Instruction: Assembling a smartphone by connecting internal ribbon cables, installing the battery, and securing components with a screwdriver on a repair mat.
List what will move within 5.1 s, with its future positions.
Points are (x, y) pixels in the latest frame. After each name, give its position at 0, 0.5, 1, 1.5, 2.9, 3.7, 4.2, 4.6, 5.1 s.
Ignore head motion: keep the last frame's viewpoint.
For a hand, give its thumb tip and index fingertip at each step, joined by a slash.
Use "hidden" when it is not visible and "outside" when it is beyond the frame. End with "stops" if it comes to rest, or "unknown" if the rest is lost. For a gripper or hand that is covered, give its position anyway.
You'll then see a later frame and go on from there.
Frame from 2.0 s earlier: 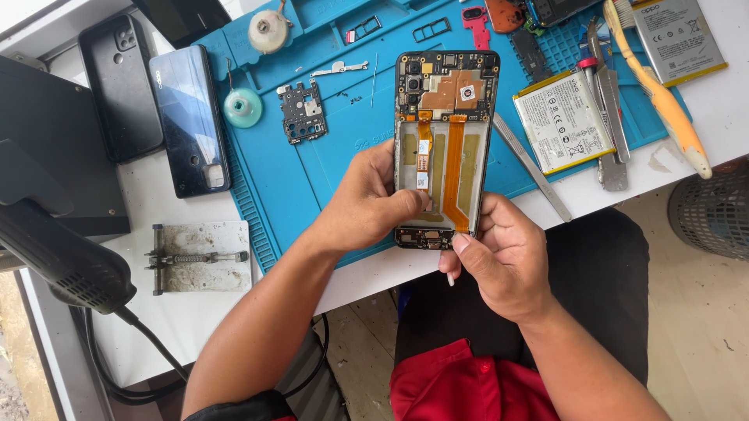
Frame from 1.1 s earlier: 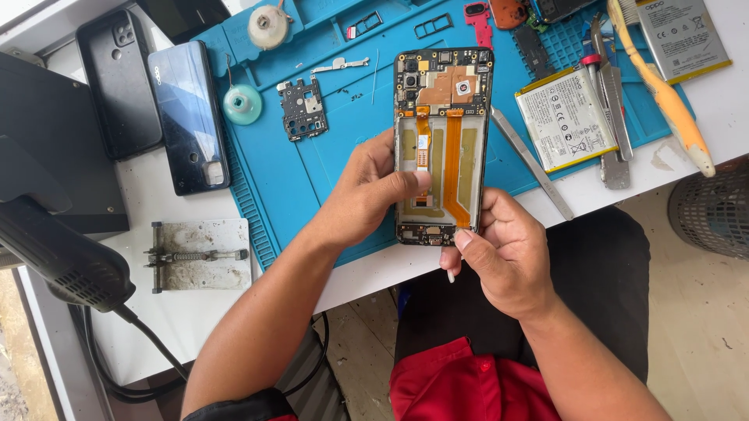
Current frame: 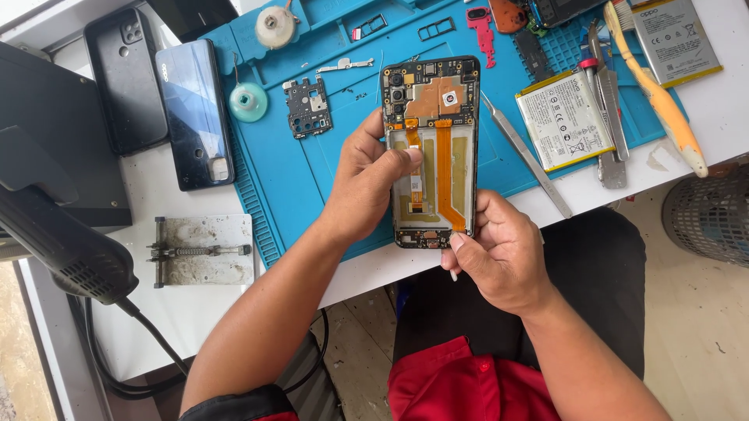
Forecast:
opened smartphone with exposed circuit board and orange ribbon cables: (432, 152) (422, 154) (416, 157) (396, 148) (399, 155) stops
left hand: (422, 149)/(426, 126) (410, 152)/(436, 136) (401, 157)/(463, 136) (373, 132)/(432, 106) (387, 146)/(442, 121) (389, 151)/(438, 125) (389, 150)/(438, 124) (389, 152)/(437, 125) (389, 152)/(438, 131)
right hand: (451, 234)/(444, 221) (451, 237)/(446, 212) (452, 238)/(445, 212) (463, 236)/(453, 184) (454, 231)/(441, 199) (454, 235)/(443, 208) stops

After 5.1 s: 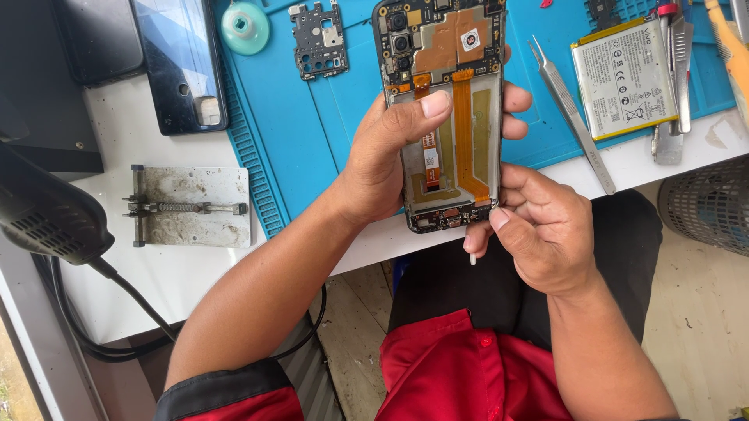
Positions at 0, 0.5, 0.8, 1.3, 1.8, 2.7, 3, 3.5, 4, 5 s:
left hand: (443, 100)/(500, 78) (445, 102)/(500, 75) (443, 102)/(498, 75) (445, 102)/(501, 78) (449, 102)/(505, 88) (451, 105)/(501, 80) (448, 105)/(499, 80) (451, 107)/(505, 93) stops

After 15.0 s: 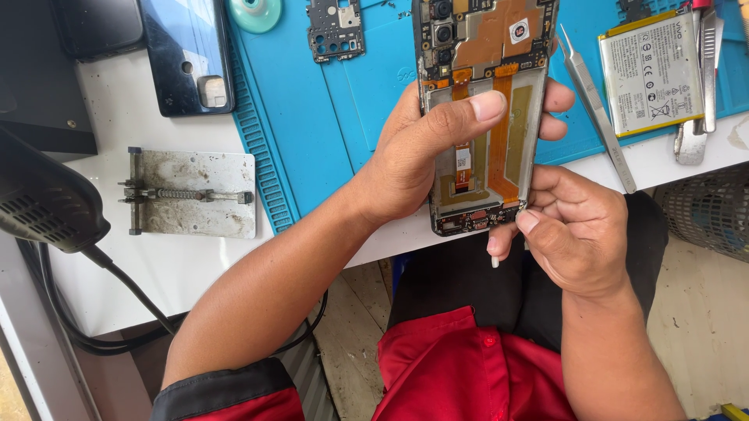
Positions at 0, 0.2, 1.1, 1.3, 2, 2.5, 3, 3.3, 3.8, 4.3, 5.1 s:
opened smartphone with exposed circuit board and orange ribbon cables: (483, 112) (483, 113) (478, 109) (477, 110) (477, 109) (479, 109) (474, 104) (467, 100) (464, 100) (465, 101) (473, 91)
left hand: (496, 100)/(544, 75) (497, 102)/(543, 73) (494, 92)/(546, 80) (496, 96)/(540, 67) (498, 95)/(545, 69) (496, 91)/(540, 68) (495, 91)/(541, 70) (488, 87)/(530, 59) (484, 84)/(528, 64) (478, 78)/(529, 60) (474, 71)/(531, 61)
right hand: (522, 214)/(506, 183) (521, 213)/(506, 182) (524, 212)/(506, 175) (525, 215)/(505, 176) (525, 213)/(505, 176) (525, 212)/(505, 175) (489, 216)/(504, 185) (471, 213)/(498, 175) (465, 208)/(492, 172) (480, 212)/(489, 169) (491, 206)/(489, 166)

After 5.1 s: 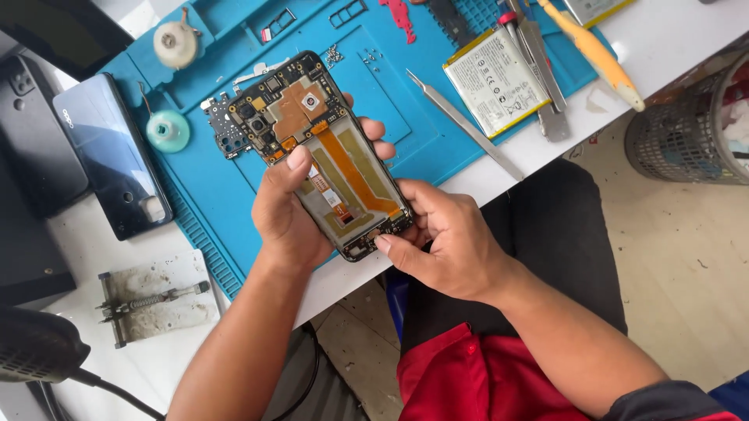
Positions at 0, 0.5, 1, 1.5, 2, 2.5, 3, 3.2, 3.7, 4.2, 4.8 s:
opened smartphone with exposed circuit board and orange ribbon cables: (324, 159) (327, 152) (353, 98) (348, 94) (342, 105) (337, 121) (334, 122) (329, 128) (333, 128) (326, 131) (319, 145)
left hand: (301, 154)/(364, 121) (302, 153)/(362, 104) (378, 196)/(388, 146) (379, 183)/(388, 142) (354, 146)/(378, 130) (327, 131)/(356, 116) (328, 151)/(372, 104) (332, 172)/(373, 103) (364, 178)/(388, 117) (343, 166)/(370, 109) (330, 170)/(355, 103)
right hand: (378, 241)/(374, 206) (387, 236)/(382, 188) (401, 193)/(400, 139) (409, 178)/(397, 132) (408, 197)/(392, 148) (407, 209)/(389, 170) (406, 209)/(388, 175) (405, 210)/(385, 178) (406, 208)/(389, 176) (404, 213)/(386, 179) (493, 114)/(512, 84)

